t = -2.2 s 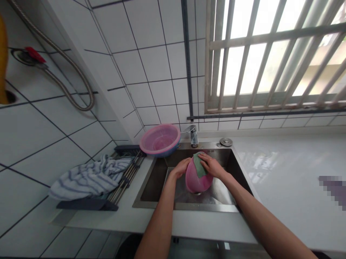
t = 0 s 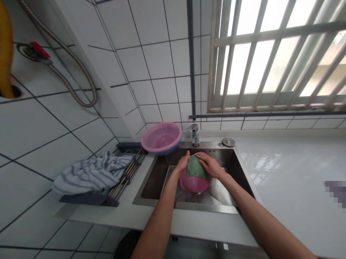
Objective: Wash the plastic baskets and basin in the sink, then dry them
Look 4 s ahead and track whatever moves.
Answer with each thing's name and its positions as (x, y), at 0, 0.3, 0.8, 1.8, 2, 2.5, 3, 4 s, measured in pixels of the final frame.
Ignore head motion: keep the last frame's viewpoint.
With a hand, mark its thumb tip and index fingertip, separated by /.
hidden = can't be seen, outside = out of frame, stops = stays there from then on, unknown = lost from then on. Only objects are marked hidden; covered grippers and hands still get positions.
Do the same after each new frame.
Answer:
right hand: (198, 163)/(193, 157) (196, 167)/(189, 163) (197, 167)/(191, 162) (198, 164)/(193, 158) (198, 164)/(192, 159) (199, 161)/(194, 155) (200, 160)/(196, 155) (194, 166)/(190, 158)

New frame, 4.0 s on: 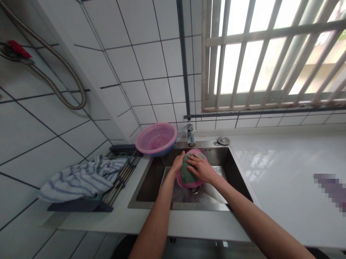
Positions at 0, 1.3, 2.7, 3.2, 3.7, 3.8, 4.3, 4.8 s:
green scouring cloth: (189, 170) (190, 168) (195, 160) (188, 169) (190, 167) (195, 162) (192, 167) (188, 169)
right hand: (190, 166)/(186, 159) (192, 166)/(186, 161) (198, 158)/(195, 152) (190, 169)/(186, 161) (192, 167)/(187, 161) (195, 162)/(192, 156) (192, 170)/(188, 160) (190, 170)/(185, 163)

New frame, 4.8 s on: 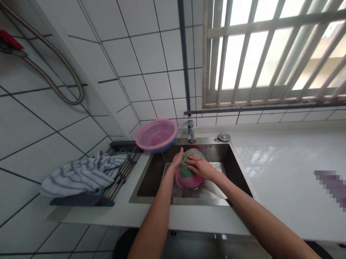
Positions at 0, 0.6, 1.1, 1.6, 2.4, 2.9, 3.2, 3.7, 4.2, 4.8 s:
small pink plastic basin: (190, 169) (191, 169) (190, 168) (191, 170) (192, 170) (192, 169) (192, 170) (192, 168) (190, 169) (195, 164)
green scouring cloth: (189, 165) (190, 164) (188, 160) (190, 163) (190, 166) (191, 165) (191, 163) (199, 158) (191, 161) (197, 152)
left hand: (183, 147)/(189, 154) (184, 147)/(191, 155) (182, 147)/(184, 155) (188, 150)/(190, 156) (185, 148)/(188, 156) (185, 147)/(191, 155) (185, 147)/(190, 156) (190, 151)/(193, 157) (188, 150)/(190, 157) (183, 147)/(185, 155)
right hand: (190, 166)/(185, 159) (190, 165)/(185, 161) (192, 162)/(187, 155) (192, 162)/(188, 155) (191, 165)/(185, 161) (191, 164)/(186, 160) (187, 168)/(182, 163) (201, 155)/(198, 150) (189, 166)/(184, 159) (202, 151)/(199, 144)

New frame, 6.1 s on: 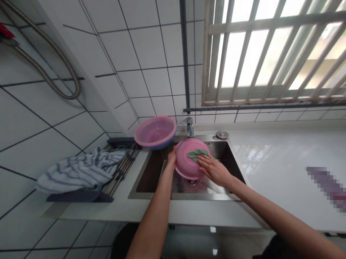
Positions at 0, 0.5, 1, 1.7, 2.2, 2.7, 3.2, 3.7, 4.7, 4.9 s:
green scouring cloth: (197, 155) (197, 155) (192, 152) (195, 152) (193, 143) (192, 156) (210, 149) (209, 149) (207, 149) (213, 149)
right hand: (199, 168)/(194, 159) (198, 172)/(194, 160) (186, 169)/(183, 157) (190, 171)/(185, 160) (190, 147)/(190, 140) (184, 184)/(181, 171) (209, 166)/(208, 153) (190, 141)/(188, 143) (208, 146)/(206, 147) (212, 147)/(212, 148)

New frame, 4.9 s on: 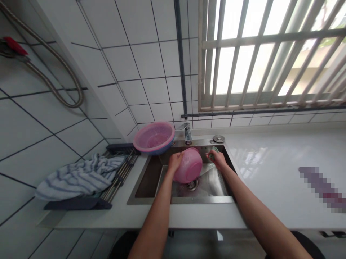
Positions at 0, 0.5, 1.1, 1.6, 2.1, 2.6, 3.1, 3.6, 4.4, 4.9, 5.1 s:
small pink plastic basin: (188, 165) (176, 174) (148, 124) (154, 135) stops
green scouring cloth: (211, 153) (215, 152) (211, 156) (210, 157) (208, 160) (206, 162) (205, 163) (203, 137) (203, 137) hidden hidden
white towel with grey stripes: (78, 178) (78, 178) (78, 178) (78, 178) (78, 178) (78, 178) (78, 178) (78, 178) (52, 123) (206, 162) (206, 160)
left hand: (184, 152)/(184, 159) (177, 156)/(170, 163) (152, 128)/(146, 133) (177, 150)/(178, 150) (177, 156)/(179, 159) (166, 138)/(163, 127) (158, 151)/(157, 138) (117, 164)/(107, 153) (8, 113)/outside (159, 140)/(167, 131) (175, 143)/(185, 141)
right hand: (210, 151)/(210, 152) (212, 151)/(212, 154) (204, 159)/(205, 156) (202, 153)/(204, 156) (206, 147)/(207, 158) (202, 154)/(204, 163) (202, 166)/(202, 163) unknown

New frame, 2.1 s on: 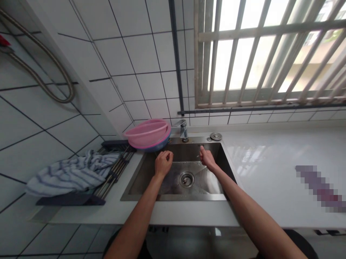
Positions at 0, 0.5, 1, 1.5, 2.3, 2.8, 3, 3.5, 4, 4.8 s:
small pink plastic basin: (147, 133) (146, 134) (140, 135) stops
green scouring cloth: (201, 159) (200, 161) (198, 163) (198, 135) (198, 135) hidden hidden hidden hidden hidden
white towel with grey stripes: (71, 174) (71, 174) (71, 174) (71, 174) (22, 119) (192, 161) (194, 160) (184, 144) (181, 149) (206, 150)
left hand: (172, 154)/(174, 157) (160, 136)/(156, 125) (152, 149)/(151, 136) (109, 161)/(99, 150) outside (146, 139)/(157, 129) (164, 142)/(176, 140) (172, 136)/(172, 119) (184, 147)/(181, 121) (195, 152)/(197, 154)
right hand: (201, 146)/(202, 156) (198, 153)/(199, 162) (197, 164)/(198, 162) unknown

